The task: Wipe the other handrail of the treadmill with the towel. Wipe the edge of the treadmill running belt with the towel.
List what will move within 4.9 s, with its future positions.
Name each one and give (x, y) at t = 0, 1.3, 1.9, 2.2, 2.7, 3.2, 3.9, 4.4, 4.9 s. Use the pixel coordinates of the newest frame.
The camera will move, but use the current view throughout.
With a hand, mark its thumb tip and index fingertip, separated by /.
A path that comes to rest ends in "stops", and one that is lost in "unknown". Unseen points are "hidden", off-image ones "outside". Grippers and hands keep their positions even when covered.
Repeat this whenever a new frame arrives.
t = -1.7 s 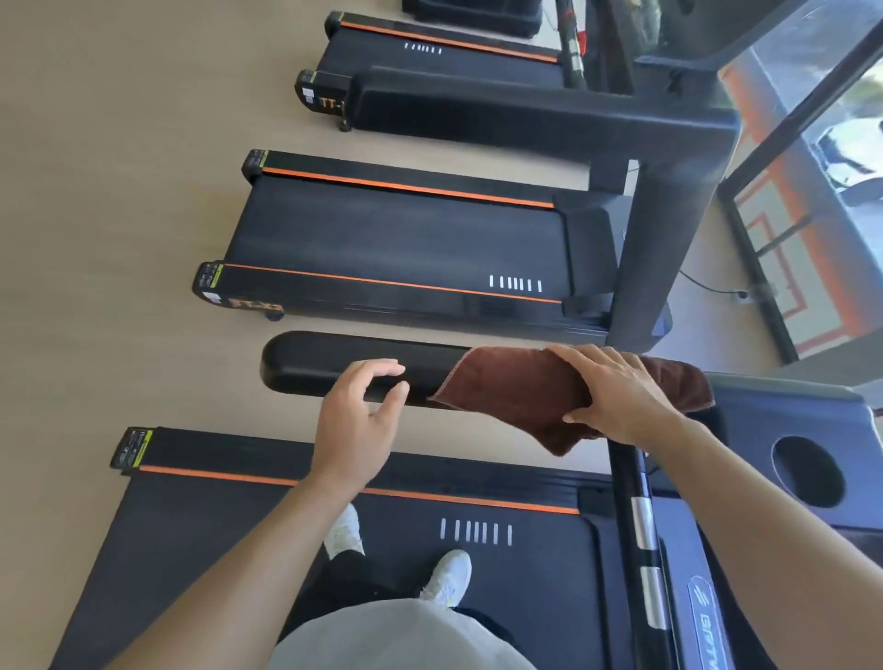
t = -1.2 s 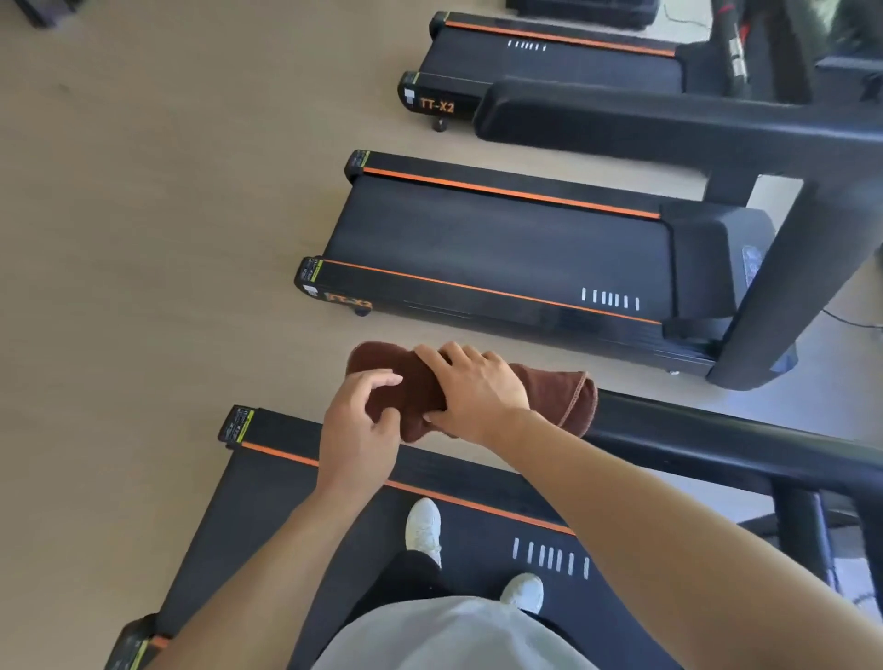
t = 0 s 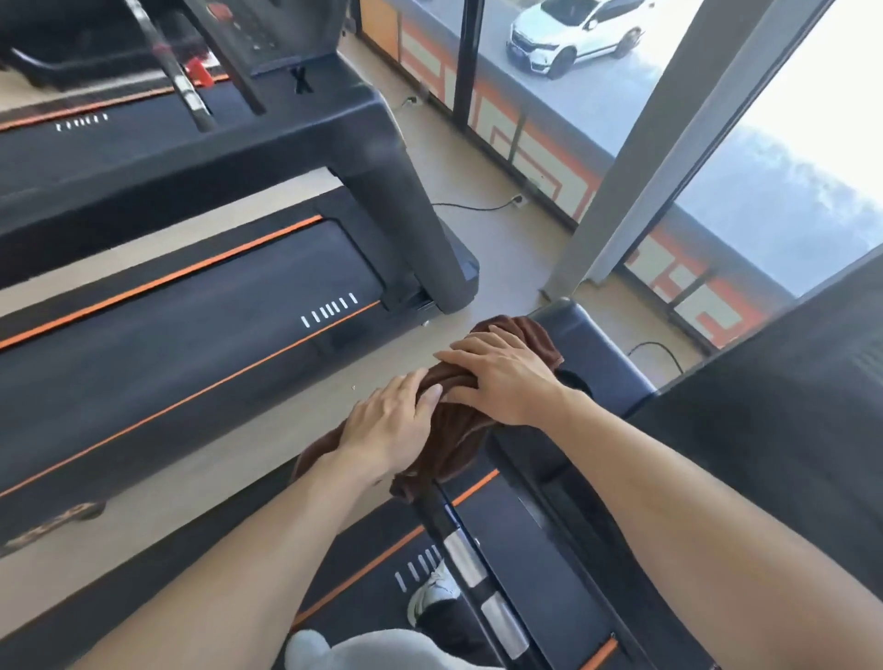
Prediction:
brown towel: (453, 407) (522, 399) (534, 412) (548, 388) (557, 366) (556, 347) (485, 377) (408, 417) (544, 348)
left hand: (436, 381)/(427, 365) (486, 444)/(481, 387) (505, 445)/(503, 396) (513, 427)/(515, 380) (540, 362)/(542, 323) (554, 306)/(543, 297) (443, 352)/(437, 368) (365, 408)/(361, 419) (451, 408)/(420, 356)
right hand: (438, 385)/(435, 348) (532, 424)/(535, 395) (554, 431)/(532, 409) (534, 439)/(555, 389) (559, 367)/(586, 326) (576, 295)/(573, 302) (463, 328)/(475, 360) (369, 402)/(394, 396) (555, 322)/(576, 301)

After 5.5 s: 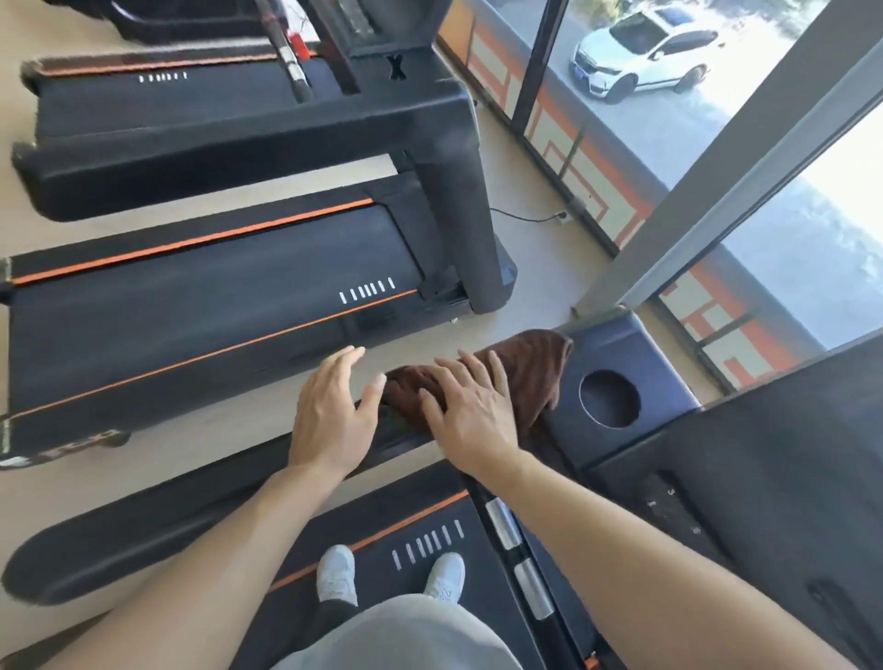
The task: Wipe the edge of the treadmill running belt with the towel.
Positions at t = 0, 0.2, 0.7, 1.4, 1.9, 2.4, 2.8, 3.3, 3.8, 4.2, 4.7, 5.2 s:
brown towel: (494, 380) (444, 394) (509, 383) (461, 463) (470, 474) (530, 593) (482, 542) (466, 495) (453, 491) (504, 586) outside outside
left hand: (377, 375)/(361, 350) (371, 373)/(361, 351) (388, 403)/(382, 388) (444, 444)/(453, 427) (428, 483)/(440, 449) (505, 614)/(502, 578) (451, 600)/(458, 573) (416, 546)/(422, 520) (380, 540)/(390, 529) (455, 617)/(467, 605) (524, 651)/(514, 612) (544, 659)/outside
right hand: (425, 388)/(427, 370) (390, 414)/(386, 391) (512, 399)/(513, 367) (435, 521)/(479, 449) (464, 478)/(478, 434) (530, 656)/(534, 602) (504, 574)/(492, 488) (455, 524)/(513, 483) (444, 452)/(460, 455) (495, 582)/(501, 578) outside/(582, 626) outside/(601, 652)

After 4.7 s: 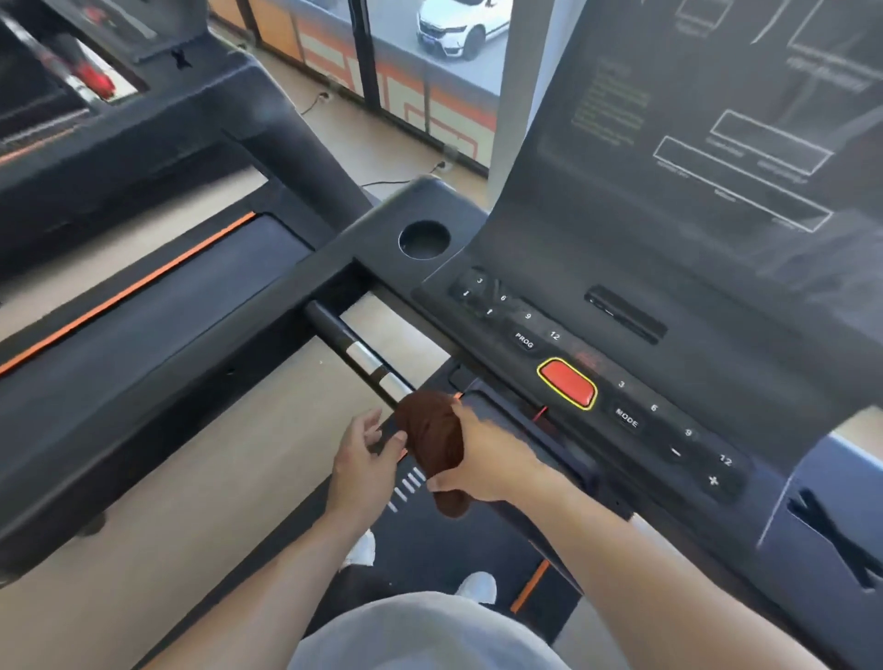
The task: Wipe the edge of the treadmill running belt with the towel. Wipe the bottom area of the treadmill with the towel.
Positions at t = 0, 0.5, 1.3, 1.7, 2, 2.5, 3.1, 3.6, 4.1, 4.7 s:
brown towel: (435, 439) (419, 463) (544, 564) (537, 580) (563, 580) (532, 517) outside (566, 564) (680, 669) (580, 573)
left hand: (399, 432)/(388, 413) (406, 424)/(417, 430) (519, 452)/(524, 456) (490, 469)/(508, 456) (488, 469)/(509, 459) (500, 480)/(512, 462) (605, 577)/(617, 544) (507, 522)/(529, 487) (521, 537)/(530, 503) (434, 536)/(437, 478)
right hand: (427, 481)/(450, 406) (437, 444)/(468, 417) (551, 582)/(627, 510) (493, 535)/(537, 509) (543, 528)/(549, 549) (512, 537)/(534, 488) outside (507, 527)/(538, 503) outside/(704, 655) (518, 510)/(532, 493)

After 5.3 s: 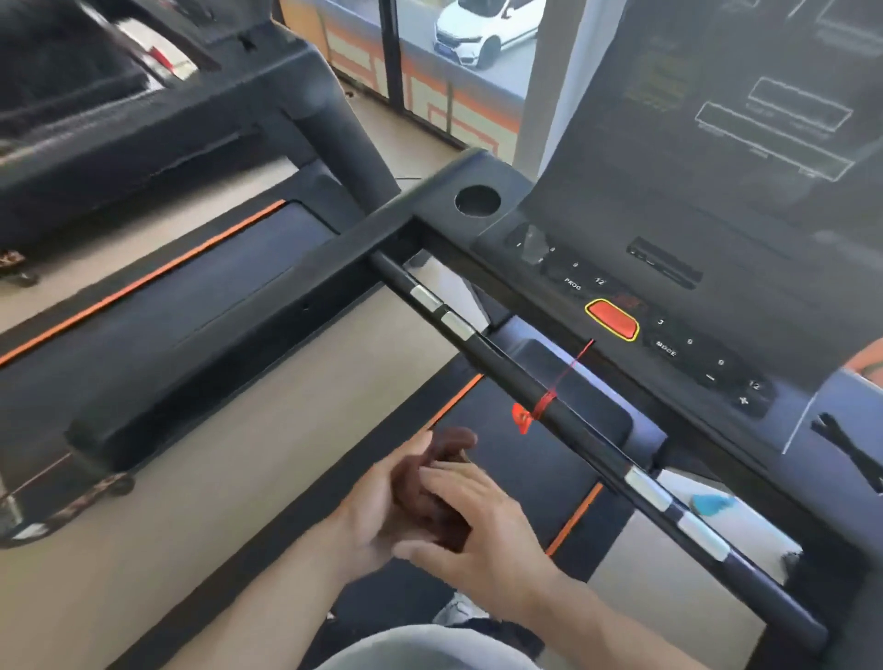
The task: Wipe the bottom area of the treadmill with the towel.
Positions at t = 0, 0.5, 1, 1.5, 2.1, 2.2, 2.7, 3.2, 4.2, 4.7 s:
brown towel: (435, 486) (191, 556) (138, 470) (4, 524) outside outside outside outside outside outside
left hand: (427, 434)/(465, 447) (185, 537)/(216, 513) (74, 468)/(96, 465) outside outside outside outside outside outside outside
right hand: (401, 535)/(410, 487) (202, 571)/(226, 524) (156, 473)/(181, 460) (41, 537)/(57, 515) outside outside outside outside outside outside

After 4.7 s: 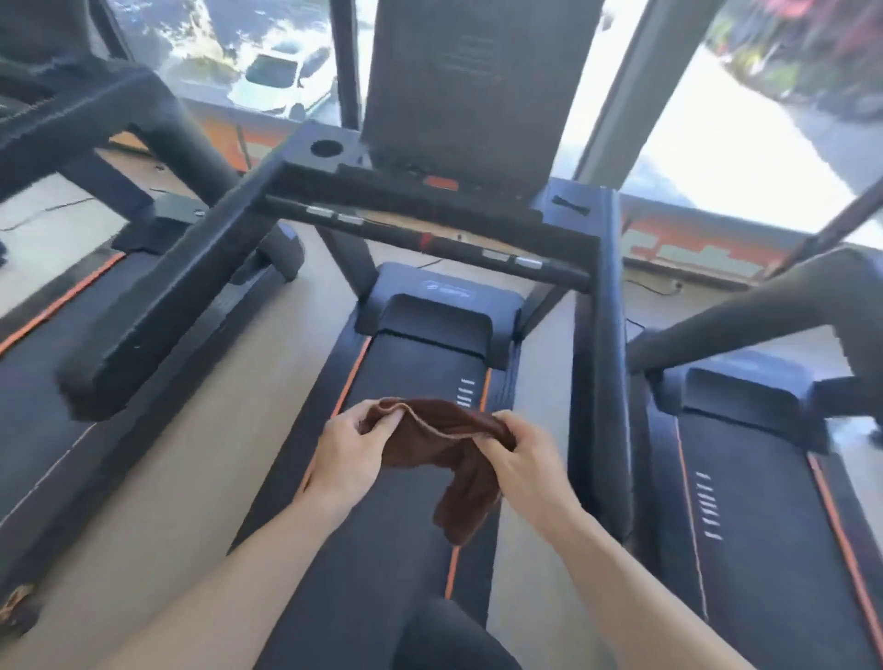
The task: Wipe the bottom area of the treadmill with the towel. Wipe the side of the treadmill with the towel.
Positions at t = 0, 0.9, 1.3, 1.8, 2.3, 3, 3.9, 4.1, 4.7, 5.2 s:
brown towel: (441, 449) (605, 442) (599, 381) (593, 289) (618, 392) (611, 462) (592, 272) (595, 265) (601, 357) (599, 433)
left hand: (398, 415)/(406, 411) (587, 435)/(580, 424) (566, 371)/(569, 380) (515, 288)/(519, 296) (525, 336)/(527, 345) (567, 431)/(572, 440) (503, 317)/(508, 320) (499, 311)/(502, 313) (556, 364)/(562, 362) (584, 448)/(572, 434)
right hand: (480, 435)/(473, 439) (607, 437)/(651, 432) (577, 391)/(630, 353) (603, 267)/(613, 254) (600, 366)/(593, 372) (576, 483)/(605, 455) (591, 253)/(600, 234) (619, 238)/(622, 240) (589, 364)/(635, 354) (568, 492)/(624, 449)

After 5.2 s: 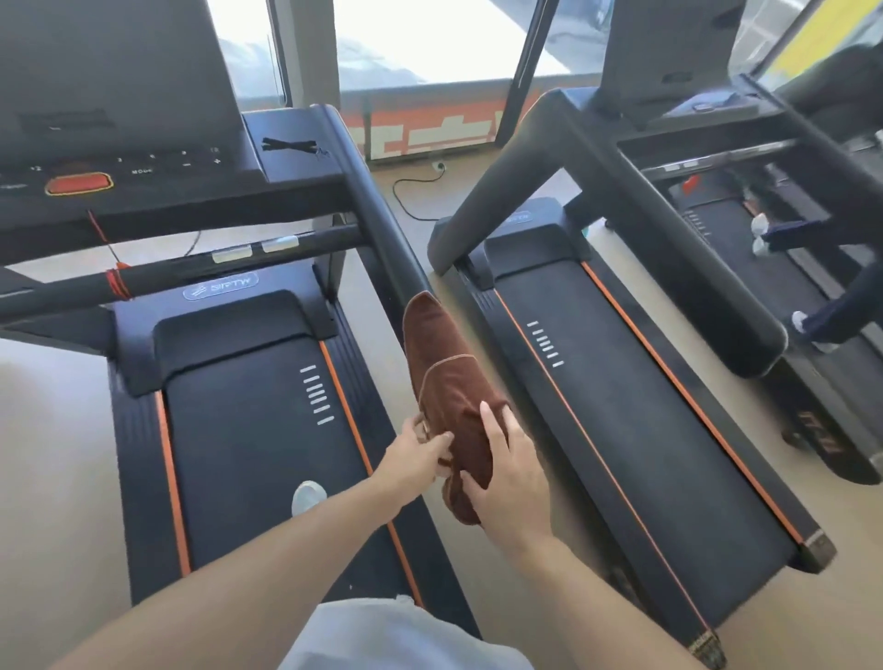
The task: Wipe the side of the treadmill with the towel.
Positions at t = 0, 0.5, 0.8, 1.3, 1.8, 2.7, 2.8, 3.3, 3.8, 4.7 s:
brown towel: (455, 401) (450, 412) (433, 379) (438, 365) (424, 357) (421, 355) (422, 357) (330, 272) (252, 278) (266, 255)
left hand: (451, 429)/(432, 413) (440, 357)/(402, 353) (408, 315)/(384, 313) (378, 308)/(383, 311) (364, 260)/(371, 269) (389, 261)/(405, 278) (387, 264)/(401, 276) (258, 174)/(277, 188) (273, 184)/(283, 205) (190, 199)/(209, 215)
right hand: (459, 476)/(484, 404) (431, 415)/(475, 348) (432, 308)/(438, 296) (450, 296)/(444, 337) (465, 283)/(471, 285) (390, 271)/(396, 275) (384, 277)/(393, 276) (408, 302)/(423, 294) (287, 303)/(304, 251) (353, 206)/(337, 200)

